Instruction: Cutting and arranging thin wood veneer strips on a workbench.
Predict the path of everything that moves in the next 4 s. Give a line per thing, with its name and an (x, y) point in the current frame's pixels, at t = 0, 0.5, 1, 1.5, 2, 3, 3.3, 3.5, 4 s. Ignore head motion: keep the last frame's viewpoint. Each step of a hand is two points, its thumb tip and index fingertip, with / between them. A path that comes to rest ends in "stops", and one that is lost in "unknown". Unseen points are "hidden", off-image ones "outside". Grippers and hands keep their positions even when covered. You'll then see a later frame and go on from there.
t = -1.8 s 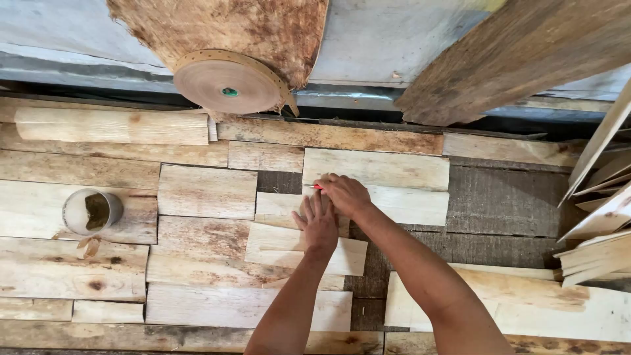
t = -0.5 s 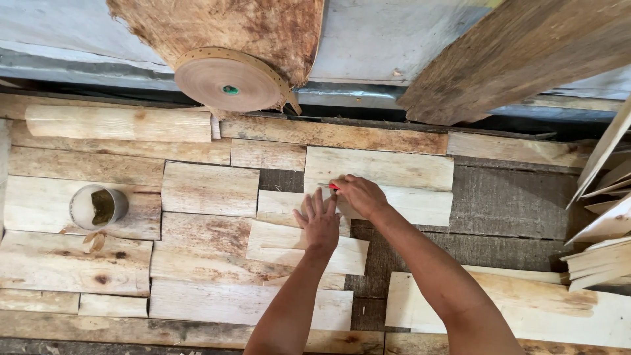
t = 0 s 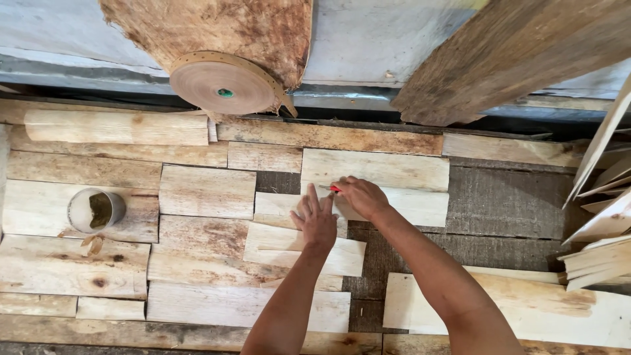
red utility knife: (335, 188) (335, 188) (326, 187) (322, 186) (326, 188) (322, 188) (320, 188) (322, 187) (326, 187)
left hand: (335, 216)/(330, 194) (337, 218)/(319, 193) (338, 217)/(318, 193) (337, 217)/(316, 194) (338, 216)/(316, 195) (336, 216)/(314, 194) (336, 218)/(313, 192) (336, 218)/(313, 191) (335, 216)/(316, 188)
right hand: (344, 194)/(333, 185) (342, 193)/(334, 182) (333, 193)/(324, 183) (334, 197)/(322, 183) (338, 198)/(328, 183) (334, 198)/(321, 181) (331, 198)/(322, 182) (337, 202)/(325, 180) (340, 201)/(329, 183)

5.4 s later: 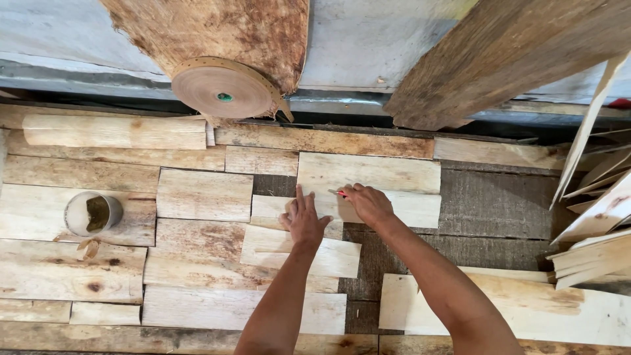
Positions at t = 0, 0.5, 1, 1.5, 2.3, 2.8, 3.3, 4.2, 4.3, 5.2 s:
red utility knife: (342, 193) (351, 194) (364, 195) (377, 196) (385, 197) (386, 200) (384, 196) (387, 194) (388, 194) (400, 195)
left hand: (331, 221)/(312, 193) (332, 220)/(312, 193) (332, 219)/(312, 192) (332, 219)/(312, 192) (372, 215)/(356, 189) stops
right hand: (351, 200)/(345, 189) (358, 201)/(355, 192) (369, 200)/(364, 190) (385, 202)/(379, 191) (391, 202)/(381, 193) (393, 205)/(380, 191) (389, 206)/(378, 190) (392, 202)/(380, 191) (393, 202)/(382, 191) (404, 202)/(392, 192)

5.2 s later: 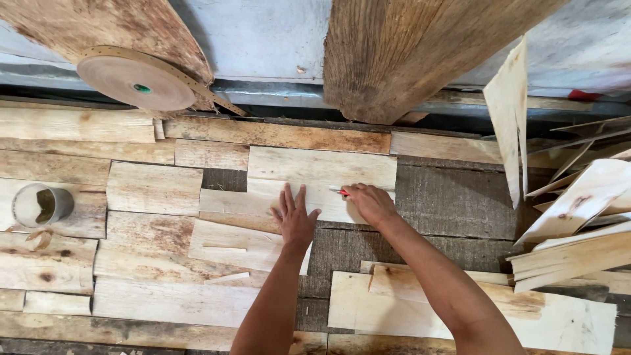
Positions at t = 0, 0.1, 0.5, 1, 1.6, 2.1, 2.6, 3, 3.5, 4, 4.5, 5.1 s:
red utility knife: (344, 192) (345, 192) (350, 193) (358, 192) (376, 195) (391, 198) (412, 200) (428, 208) (436, 220) stops
long thin veneer sliver: hidden hidden hidden hidden hidden hidden hidden hidden hidden (322, 186) (346, 181) (343, 236)
left hand: (319, 211)/(302, 186) (319, 211)/(302, 185) (318, 211)/(302, 186) (319, 210)/(302, 186) (317, 210)/(301, 185) (318, 210)/(301, 185) (317, 211)/(302, 186) (318, 210)/(302, 184) (318, 209)/(300, 191) (318, 209)/(300, 190) (319, 209)/(301, 190) (298, 210)/(299, 196)
right hand: (353, 200)/(343, 189) (353, 202)/(344, 189) (355, 199)/(349, 192) (368, 200)/(357, 190) (382, 201)/(373, 192) (397, 199)/(388, 191) (417, 205)/(411, 198) (428, 214)/(427, 203) (333, 193)/(332, 183) (333, 183)/(334, 182) (352, 186)/(351, 186) (364, 223)/(364, 221)

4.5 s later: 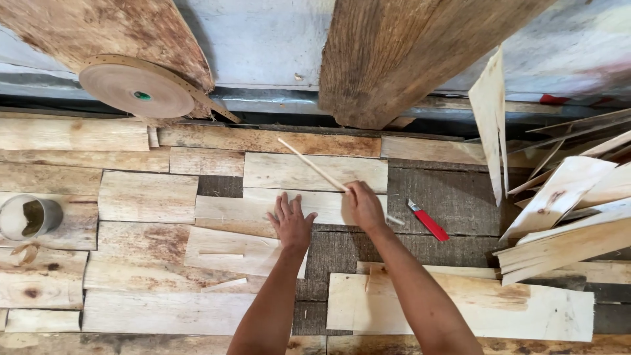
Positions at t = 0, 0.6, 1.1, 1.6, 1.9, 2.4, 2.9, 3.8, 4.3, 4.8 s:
red utility knife: (428, 221) (428, 221) (418, 216) (366, 202) (329, 194) (328, 193) (329, 192) (333, 190) (334, 191) (338, 193)
long thin veneer sliver: (341, 185) (343, 238) stops
left hand: (316, 214)/(297, 196) (294, 216)/(296, 202) (321, 212)/(303, 194) (320, 214)/(314, 196) (321, 214)/(315, 196) (321, 214)/(317, 196) (320, 215)/(319, 195) (307, 221)/(320, 194) (314, 217)/(321, 194) (317, 216)/(321, 195)
right hand: (347, 191)/(346, 190) (360, 226)/(360, 224) (418, 225)/(425, 212) (371, 206)/(368, 198) (335, 201)/(328, 188) (337, 199)/(325, 190) (345, 204)/(327, 190) (339, 190)/(331, 191) (348, 196)/(332, 190) (353, 197)/(336, 189)

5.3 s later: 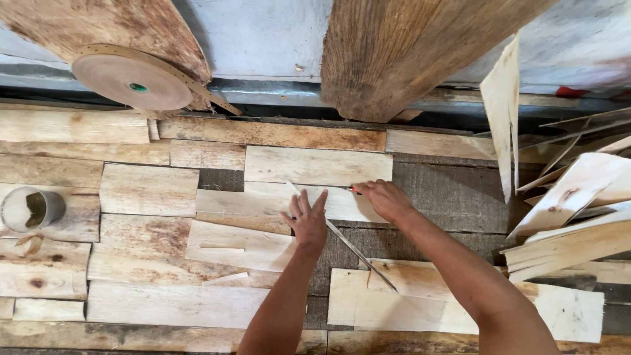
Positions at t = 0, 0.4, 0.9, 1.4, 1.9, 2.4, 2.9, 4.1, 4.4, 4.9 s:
red utility knife: (355, 189) (373, 190) (352, 188) (354, 188) (357, 189) (366, 188) (376, 189) (400, 192) (408, 192) (420, 200)
right hand: (374, 194)/(354, 185) (389, 195)/(371, 186) (366, 199)/(349, 186) (370, 200)/(349, 187) (376, 201)/(354, 186) (387, 199)/(364, 186) (396, 197)/(372, 185) (426, 196)/(397, 186) (436, 198)/(406, 188) (426, 206)/(419, 195)

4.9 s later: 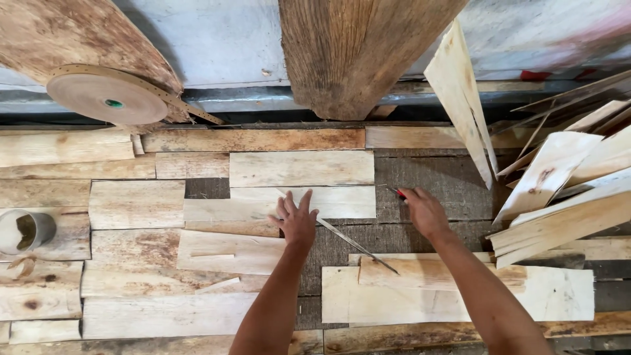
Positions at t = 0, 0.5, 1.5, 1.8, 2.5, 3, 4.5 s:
red utility knife: (401, 194) (358, 187) (381, 187) (402, 190) (418, 195) stops
right hand: (409, 200)/(401, 190) (377, 197)/(356, 183) (403, 193)/(379, 184) (421, 197)/(399, 186) (344, 187)/(343, 180) (337, 187)/(335, 181) (358, 201)/(357, 197)

